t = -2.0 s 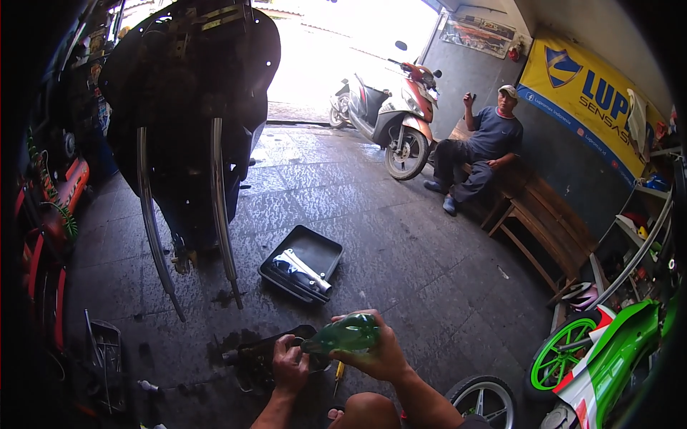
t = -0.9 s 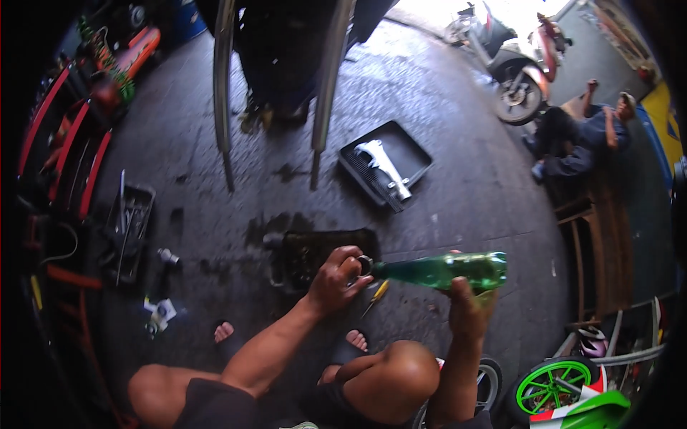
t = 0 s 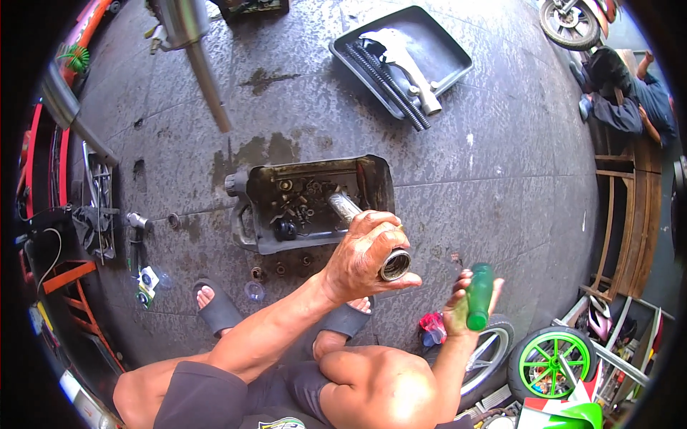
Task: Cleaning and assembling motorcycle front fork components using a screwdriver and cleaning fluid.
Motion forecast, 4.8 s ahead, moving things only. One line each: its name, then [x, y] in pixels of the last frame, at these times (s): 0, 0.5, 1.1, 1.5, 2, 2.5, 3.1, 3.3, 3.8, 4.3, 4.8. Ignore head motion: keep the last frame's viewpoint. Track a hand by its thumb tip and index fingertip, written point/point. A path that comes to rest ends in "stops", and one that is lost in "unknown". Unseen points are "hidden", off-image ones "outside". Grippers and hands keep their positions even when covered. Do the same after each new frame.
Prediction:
green plastic bottle: [480, 294] [434, 275] [464, 276] stops
yellow-handled screwdriver: [392, 240] [392, 240] [388, 245] [419, 242] [477, 243] [468, 240] [457, 230] [456, 238] [455, 233] [445, 227] [440, 231]
left hand: [416, 285]/[406, 245] [412, 297]/[412, 246] [391, 286]/[389, 241] [391, 283]/[400, 251] [402, 281]/[411, 249] [391, 286]/[404, 252] [386, 277]/[393, 247] [392, 275]/[397, 245] [385, 282]/[389, 252] [375, 283]/[384, 257] [385, 280]/[384, 259]
right hand: [502, 279]/[472, 268] [432, 279]/[400, 278] [383, 252]/[392, 259] [408, 243]/[415, 242] [521, 239]/[499, 215] [529, 242]/[476, 251] [516, 225]/[463, 249] [510, 233]/[457, 250] [513, 233]/[453, 238] [506, 206]/[447, 243] [497, 215]/[443, 244]

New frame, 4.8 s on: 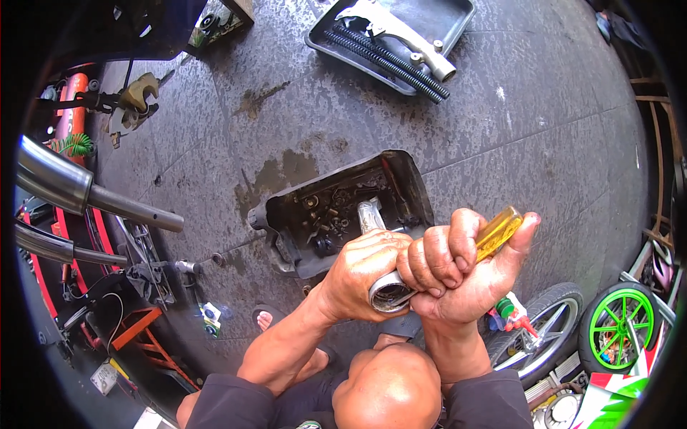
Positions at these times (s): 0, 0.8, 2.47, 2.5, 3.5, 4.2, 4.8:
silver fork outer tube: [379, 252] [379, 256] [368, 251] [368, 252] [364, 253] [360, 249] [357, 242]
yellow-handled screwdriver: [464, 255] [456, 265] [444, 251] [445, 254] [437, 249] [438, 253] [441, 264]
left hand: [419, 297]/[412, 279] [409, 303]/[409, 284] [402, 291]/[394, 270] [403, 294]/[397, 280] [401, 300]/[392, 296] [403, 287]/[391, 257] [405, 277]/[379, 254]
right hand: [541, 211]/[472, 264] [540, 213]/[459, 273] [522, 206]/[453, 255] [524, 198]/[454, 253] [507, 184]/[447, 251] [518, 201]/[449, 254] [541, 236]/[470, 255]

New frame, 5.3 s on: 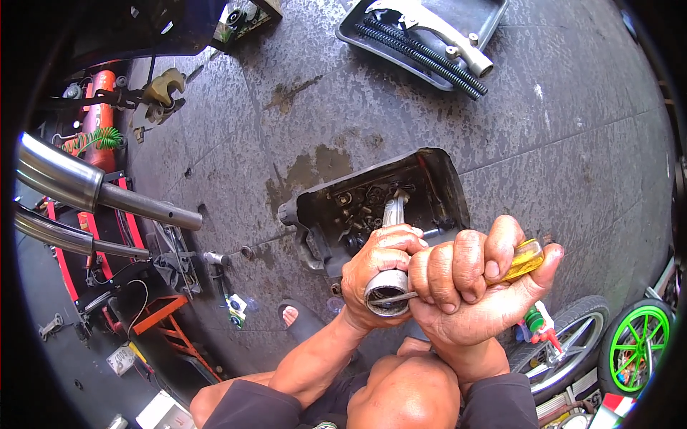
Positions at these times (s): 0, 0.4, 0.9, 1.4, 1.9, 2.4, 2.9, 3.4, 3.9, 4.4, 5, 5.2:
silver fork outer tube: [392, 249] [390, 250] [390, 250] [393, 299] [396, 253] [397, 252] [398, 252] [400, 250] [406, 249] stops
yellow-handled screwdriver: [472, 278] [470, 272] [471, 265] [438, 254] [481, 270] [485, 273] [489, 282] [495, 292] [499, 276] [504, 261] [512, 286] [504, 280]
left hand: [436, 287]/[412, 263] [431, 287]/[413, 261] [427, 293]/[415, 260] [416, 311]/[425, 302] [428, 303]/[431, 275] [433, 303]/[431, 269] [445, 297]/[429, 268] [450, 290]/[428, 263] [452, 282]/[437, 261] [455, 272]/[437, 252] [460, 285]/[447, 264] [458, 289]/[440, 268]
right hand: [564, 236]/[497, 273] [563, 228]/[487, 269] [559, 212]/[481, 267] [503, 162]/[435, 264] [577, 220]/[485, 272] [581, 237]/[488, 275] [586, 267]/[488, 285] [592, 289]/[509, 283] [592, 256]/[514, 269] [581, 230]/[523, 244] [597, 281]/[522, 283] [590, 257]/[519, 272]

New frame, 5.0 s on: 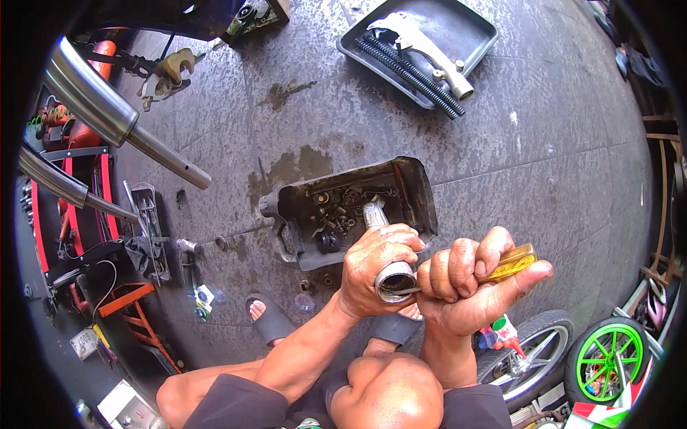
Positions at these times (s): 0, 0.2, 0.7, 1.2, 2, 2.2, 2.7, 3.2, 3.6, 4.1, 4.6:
silver fork outer tube: [385, 246] [381, 246] [382, 246] [384, 251] [379, 248] [370, 250] [358, 241] [362, 241] [361, 242] [360, 240] [353, 246]
yellow-handled screwdriver: [474, 275] [465, 268] [463, 264] [469, 270] [461, 275] [440, 263] [476, 282] [439, 278] [432, 251] [438, 251] [419, 243]
left hand: [426, 279]/[415, 257] [424, 283]/[408, 261] [416, 278]/[412, 256] [415, 263]/[402, 241] [416, 282]/[403, 260] [405, 279]/[393, 259] [389, 264]/[376, 243] [393, 277]/[379, 249] [393, 275]/[375, 247] [390, 268]/[372, 240] [385, 271]/[368, 242]
right hand: [554, 273]/[483, 270] [547, 253]/[481, 261] [535, 234]/[471, 250] [541, 241]/[475, 244] [535, 249]/[467, 262] [503, 222]/[453, 241] [559, 275]/[489, 271] [528, 288]/[428, 280] [502, 215]/[440, 242] [516, 231]/[439, 246] [481, 205]/[430, 233]

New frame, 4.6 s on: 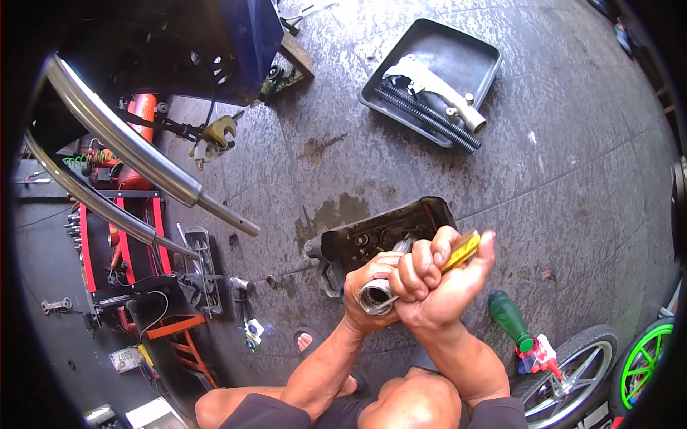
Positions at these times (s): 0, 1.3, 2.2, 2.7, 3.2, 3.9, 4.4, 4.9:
green plastic bottle: [509, 317] [509, 317] [509, 317] [509, 317] [510, 344] [499, 348] outside hidden
silver fork outer tube: [385, 277] [372, 279] [375, 253] [409, 267] [393, 274] [410, 264] stops
yellow-handled screwdriver: [435, 270] [425, 270] [473, 300] [430, 297] stops
left hand: [415, 298]/[399, 273] [408, 283]/[391, 258] [399, 251]/[383, 238] [440, 277]/[411, 249] [413, 277]/[393, 278] [432, 274]/[413, 274] [434, 268]/[418, 268] [435, 271]/[426, 264]
right hand: [495, 230]/[445, 261] [504, 248]/[428, 269] [527, 286]/[483, 290] [487, 319]/[473, 315] [525, 304]/[488, 304] [523, 269]/[502, 268] [559, 318]/[573, 287] [493, 368]/[535, 332]

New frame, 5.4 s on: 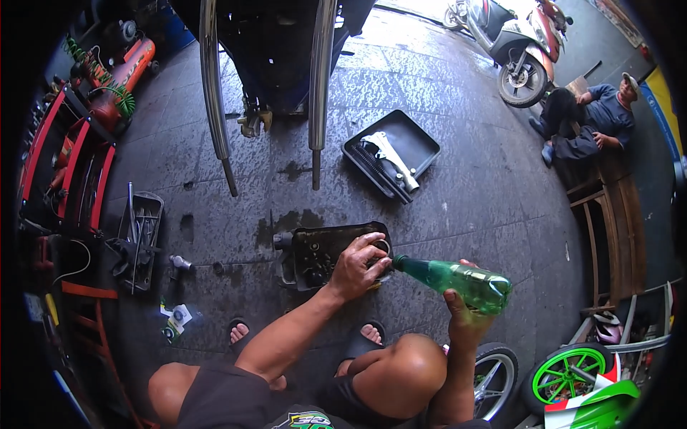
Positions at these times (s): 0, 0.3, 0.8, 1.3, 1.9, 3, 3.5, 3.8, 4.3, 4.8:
green plastic bottle: [456, 282] [458, 280] [471, 280] [470, 282] [471, 280] [466, 280] [472, 289] [472, 288] [475, 286] [478, 299]
right hand: [446, 289]/[477, 267] [442, 291]/[475, 267] [430, 294]/[467, 270] [437, 302]/[474, 270] [442, 298]/[478, 264] [474, 268]/[474, 263] [464, 274]/[473, 267] [456, 273]/[468, 266] [460, 274]/[469, 261] [476, 276]/[462, 268]

